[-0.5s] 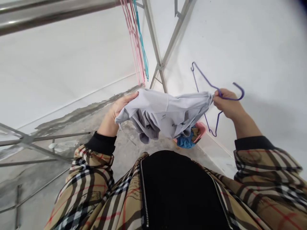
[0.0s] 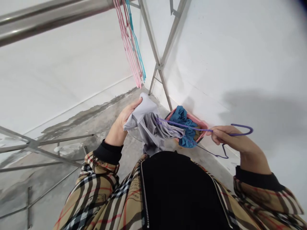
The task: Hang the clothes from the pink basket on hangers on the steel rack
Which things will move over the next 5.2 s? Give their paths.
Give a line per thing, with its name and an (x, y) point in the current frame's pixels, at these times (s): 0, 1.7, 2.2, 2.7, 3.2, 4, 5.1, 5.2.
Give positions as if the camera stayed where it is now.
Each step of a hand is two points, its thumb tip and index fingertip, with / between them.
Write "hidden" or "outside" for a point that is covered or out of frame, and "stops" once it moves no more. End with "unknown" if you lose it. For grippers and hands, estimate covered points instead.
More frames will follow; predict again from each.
light gray hooded top: hidden (149, 127) (154, 127) (145, 127) (160, 131) (163, 135) stops
purple hanger: (204, 133) (176, 115) (147, 119) (137, 117) (157, 125) (156, 136) (169, 131) (169, 128)

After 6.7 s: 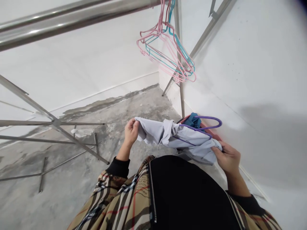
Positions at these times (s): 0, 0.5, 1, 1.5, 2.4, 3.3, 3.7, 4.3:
light gray hooded top: (177, 138) (172, 136) (179, 138) (171, 132) (170, 123) (161, 123) (113, 132) outside
purple hanger: (198, 130) (196, 129) (178, 128) (156, 122) (147, 94) (74, 103) (36, 108) outside
left hand: (138, 120)/(137, 119) (135, 116)/(137, 117) (155, 127)/(152, 130) (144, 125)/(144, 126) (124, 119)/(119, 113) (138, 149)/(137, 148) (118, 150)/(125, 149) (94, 177)/(101, 171)
right hand: (211, 146)/(210, 144) (210, 141)/(210, 141) (202, 138)/(202, 139) (215, 124)/(206, 115) (213, 120)/(205, 120) unknown

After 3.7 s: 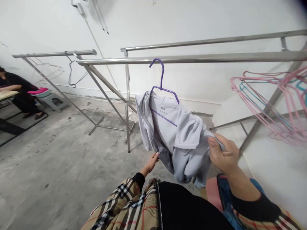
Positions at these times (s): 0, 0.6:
light gray hooded top: (173, 137) (122, 104)
purple hanger: (162, 99) (107, 70)
left hand: (159, 152)/(161, 154) (132, 156)/(134, 155)
right hand: (207, 138)/(201, 137) (122, 92)/(125, 96)

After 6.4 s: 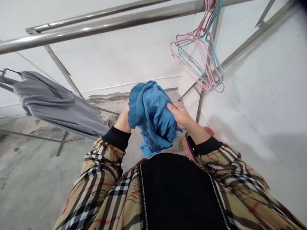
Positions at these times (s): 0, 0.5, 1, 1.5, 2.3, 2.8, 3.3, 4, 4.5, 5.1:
blue ruffled blouse: (153, 116) (169, 115) (166, 114) (153, 125) (149, 128) (143, 125) (144, 129) (149, 139) (144, 139) (148, 130)
pink hanger: hidden hidden hidden (194, 57) (187, 52) (181, 133) (176, 130) (164, 123) (165, 118) (145, 121)
left hand: (140, 97)/(142, 96) (162, 118)/(159, 115) (139, 97)/(140, 96) (149, 108)/(150, 111) (144, 107)/(144, 111) (136, 105)/(138, 107) (139, 110)/(142, 112) (143, 123)/(146, 118) (135, 122)/(138, 115) (114, 124)/(116, 118)
right hand: (165, 103)/(160, 103) (171, 90)/(164, 93) (192, 94)/(191, 93) (208, 79)/(208, 80) (206, 73)/(203, 71) (190, 128)/(185, 128) (177, 125)/(172, 127) (169, 115)/(168, 115) (163, 126)/(164, 126) unknown

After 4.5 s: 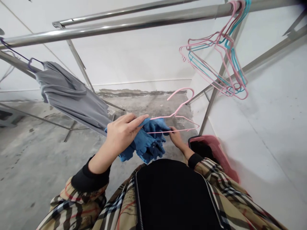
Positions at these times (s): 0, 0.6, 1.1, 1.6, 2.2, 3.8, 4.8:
blue ruffled blouse: (146, 139) (151, 131) (156, 133) (152, 135) (159, 136) (159, 121) (112, 110)
pink hanger: (170, 121) (150, 121) (153, 125) (148, 119) (154, 124) (151, 92) (83, 70)
left hand: (140, 122)/(144, 115) (120, 121)/(123, 115) (124, 124)/(128, 120) (122, 121)/(122, 118) (130, 126)/(133, 122) unknown

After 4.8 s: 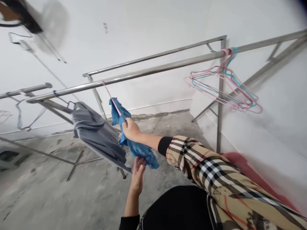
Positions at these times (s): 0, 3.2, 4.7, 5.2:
blue ruffled blouse: (132, 137) (129, 124) stops
pink hanger: (115, 105) hidden hidden (124, 97)
black garment with beaded trim: hidden hidden (299, 171) (287, 180)
left hand: (141, 163)/(137, 156) (216, 177)/(206, 180) (224, 151)/(222, 153) (226, 171)/(232, 159)

